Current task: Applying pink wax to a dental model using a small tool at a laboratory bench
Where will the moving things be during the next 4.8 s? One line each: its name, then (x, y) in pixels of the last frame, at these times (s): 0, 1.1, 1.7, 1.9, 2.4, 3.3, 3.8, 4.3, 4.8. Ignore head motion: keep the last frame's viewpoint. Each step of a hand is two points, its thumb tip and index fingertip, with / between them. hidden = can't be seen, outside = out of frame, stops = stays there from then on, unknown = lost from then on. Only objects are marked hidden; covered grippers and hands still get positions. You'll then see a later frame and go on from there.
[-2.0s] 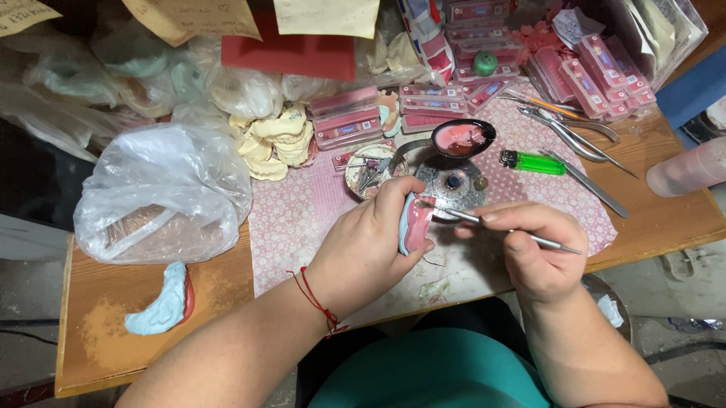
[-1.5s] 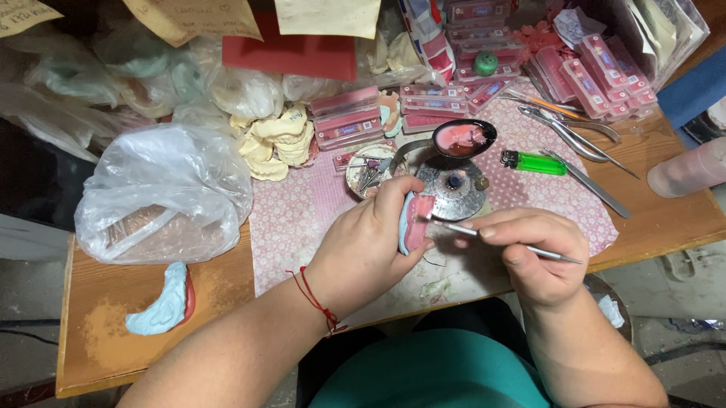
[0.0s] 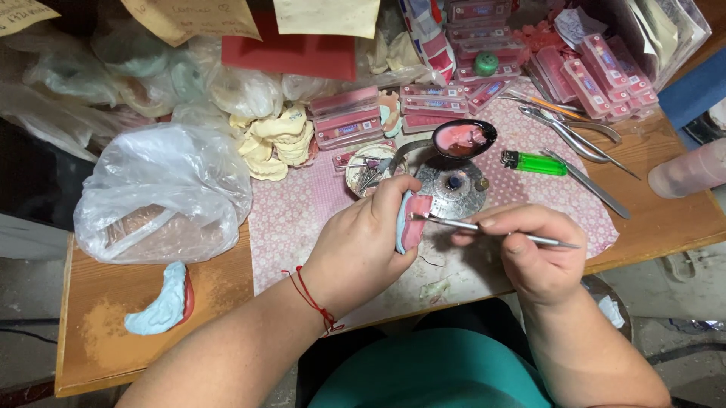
slim metal wax spatula: (497, 231) (538, 170) (499, 228) (499, 233) (498, 227) (496, 235) (494, 249) (494, 255) (546, 179)
left hand: (410, 243)/(412, 190) (406, 251)/(412, 191) (410, 237)/(411, 192) (411, 236)/(411, 191) (416, 229)/(412, 190) (408, 248)/(411, 190) (409, 248)/(410, 191) (411, 253)/(410, 191) (408, 245)/(412, 189)
right hand: (508, 244)/(486, 230) (551, 163)/(531, 162) (513, 239)/(488, 224) (510, 246)/(484, 231) (509, 240)/(485, 220) (503, 250)/(479, 232) (510, 264)/(479, 248) (510, 270)/(479, 254) (563, 180)/(535, 167)

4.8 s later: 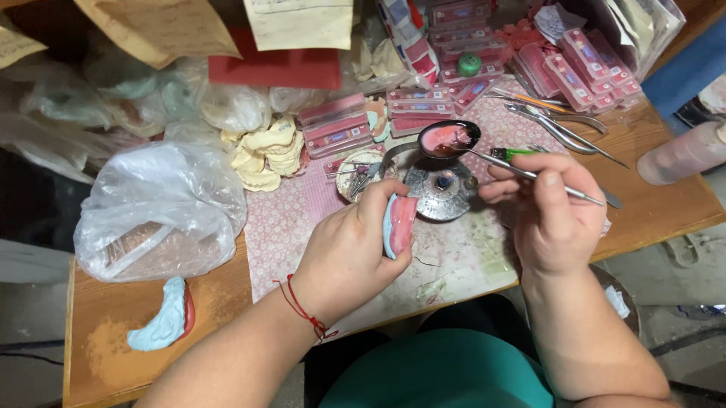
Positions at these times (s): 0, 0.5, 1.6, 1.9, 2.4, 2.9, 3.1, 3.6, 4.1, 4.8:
blue dental model with pink wax rim: (399, 226) (400, 226) (415, 243) (411, 236) (407, 227) (405, 228) stops
slim metal wax spatula: (529, 175) (535, 181) (544, 189) (535, 180) (522, 170) (506, 223) (498, 229) (496, 235) stops
left hand: (399, 247)/(399, 192) (399, 246)/(402, 193) (425, 240)/(425, 215) (419, 234)/(423, 203) (409, 236)/(411, 192) (403, 240)/(407, 189) (401, 241)/(408, 188) (400, 244)/(406, 188) stops
right hand: (544, 174)/(517, 163) (535, 180)/(527, 172) (564, 195)/(538, 181) (543, 174)/(524, 167) (527, 161)/(505, 156) (526, 235)/(492, 217) (510, 247)/(479, 229) (507, 255)/(478, 235) (509, 263)/(478, 243) (510, 262)/(479, 242)

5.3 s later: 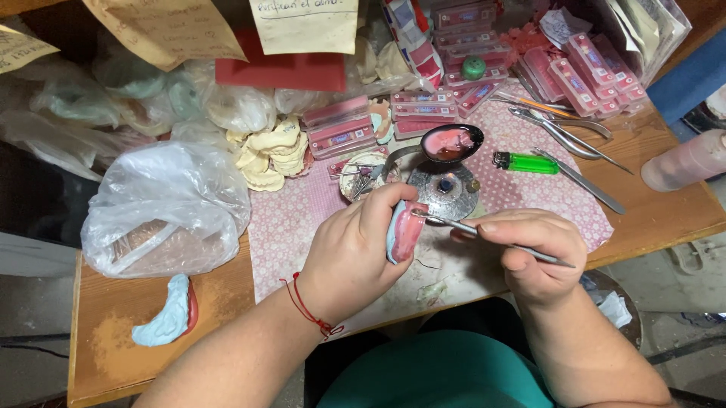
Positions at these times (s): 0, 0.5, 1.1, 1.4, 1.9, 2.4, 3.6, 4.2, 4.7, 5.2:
blue dental model with pink wax rim: (404, 231) (402, 227) (399, 221) (402, 228) (406, 249) (402, 230) (412, 246) (427, 258) (428, 259) (410, 234)
slim metal wax spatula: (493, 238) (525, 210) (533, 186) (544, 193) (549, 202) (543, 195) (484, 218) (476, 223) (487, 213) (517, 193)
left hand: (403, 238)/(412, 190) (401, 240)/(409, 189) (417, 247)/(407, 189) (427, 262)/(419, 202) (425, 293)/(424, 229) (423, 273)/(421, 205) (401, 246)/(415, 218) (437, 306)/(440, 218) (428, 301)/(440, 225) (411, 277)/(402, 206)
right hand: (509, 266)/(480, 234) (546, 225)/(507, 197) (538, 184)/(525, 178) (552, 190)/(538, 185) (564, 204)/(545, 193) (554, 223)/(522, 191) (472, 275)/(480, 233) (449, 264)/(468, 233) (462, 254)/(476, 221) (509, 185)/(498, 177)

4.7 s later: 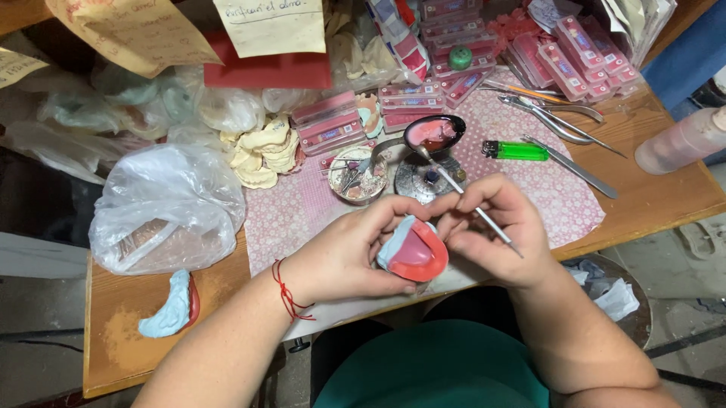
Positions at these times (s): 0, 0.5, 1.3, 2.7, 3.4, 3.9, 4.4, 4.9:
blue dental model with pink wax rim: (413, 249) (398, 225) (399, 224) (400, 227) (398, 227) (395, 216) stops
slim metal wax spatula: (470, 202) (503, 182) (510, 172) (473, 209) (479, 214) (501, 156) (492, 186) (453, 224)
left hand: (414, 290)/(424, 216) (400, 267)/(390, 199) (397, 263)/(390, 196) (402, 267)/(398, 196) (401, 266)/(398, 197) (402, 253)/(396, 187) (394, 252)/(390, 188) (394, 250)/(392, 192)
right hand: (447, 243)/(460, 211) (493, 174)/(484, 167) (506, 167)/(499, 161) (480, 213)/(465, 203) (486, 216)/(471, 209) (514, 148)/(493, 147) (509, 181)/(486, 178) (462, 233)/(445, 221)

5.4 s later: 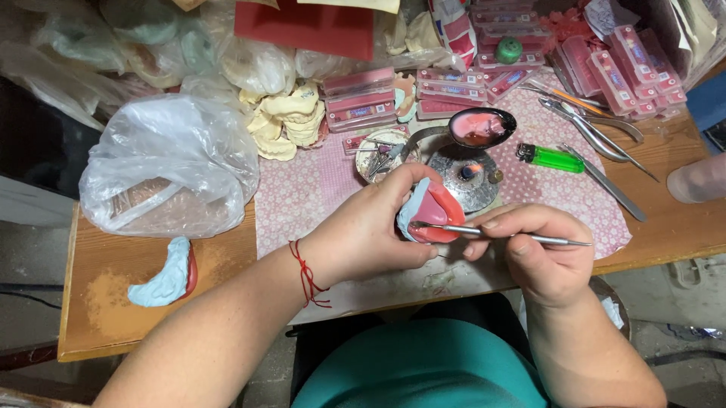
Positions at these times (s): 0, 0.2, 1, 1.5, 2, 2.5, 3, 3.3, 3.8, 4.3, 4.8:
blue dental model with pink wax rim: (430, 212) (436, 225) (432, 240) (433, 239) (432, 233) (432, 226) (433, 224) (429, 213) stops
slim metal wax spatula: (500, 233) (502, 236) (507, 245) (512, 242) (506, 253) (508, 257) (510, 263) (550, 197) (556, 186) (556, 187) (548, 213)
left hand: (425, 251)/(436, 184) (429, 266)/(448, 195) (420, 274)/(450, 220) (419, 274)/(449, 223) (421, 271)/(448, 211) (424, 267)/(441, 192) (426, 265)/(441, 189) (422, 255)/(439, 183) (422, 247)/(441, 183) stops
right hand: (515, 244)/(490, 231) (521, 244)/(496, 233) (521, 249)/(500, 244) (531, 246)/(500, 239) (525, 260)/(490, 249) (528, 269)/(490, 252) (529, 278)/(491, 259) (576, 189)/(540, 188) (560, 172)/(539, 173) (562, 172)/(538, 175) (556, 214)/(530, 198)

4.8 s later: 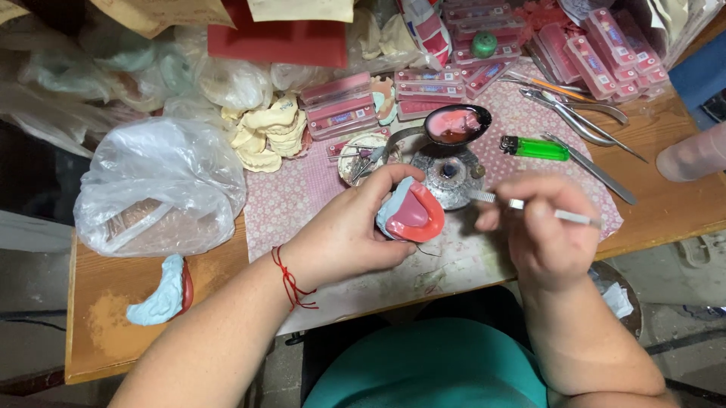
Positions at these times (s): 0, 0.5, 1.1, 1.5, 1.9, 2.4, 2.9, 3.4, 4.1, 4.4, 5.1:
blue dental model with pink wax rim: (411, 211) (410, 213) (409, 211) (407, 212) (407, 212) (408, 211) (407, 201) (398, 194) (389, 183) (380, 174) (388, 189)
slim metal wax spatula: (524, 206) (483, 245) (471, 251) (469, 251) (470, 251) (488, 245) (544, 171) (558, 173) (547, 175) (548, 175) (549, 162)
left hand: (406, 250)/(420, 183) (400, 251)/(418, 181) (403, 252)/(416, 181) (404, 251)/(413, 181) (404, 252)/(413, 184) (404, 251)/(416, 180) (416, 254)/(423, 161) (412, 238)/(395, 171) (410, 229)/(381, 155) (401, 223)/(375, 152) (406, 231)/(385, 152)
right hand: (530, 207)/(506, 192) (488, 257)/(459, 239) (476, 262)/(450, 243) (470, 265)/(446, 246) (473, 264)/(448, 247) (490, 257)/(464, 239) (538, 168)/(526, 158) (564, 173)/(551, 162) (557, 175)/(540, 164) (557, 174)/(540, 164) (552, 159)/(543, 151)

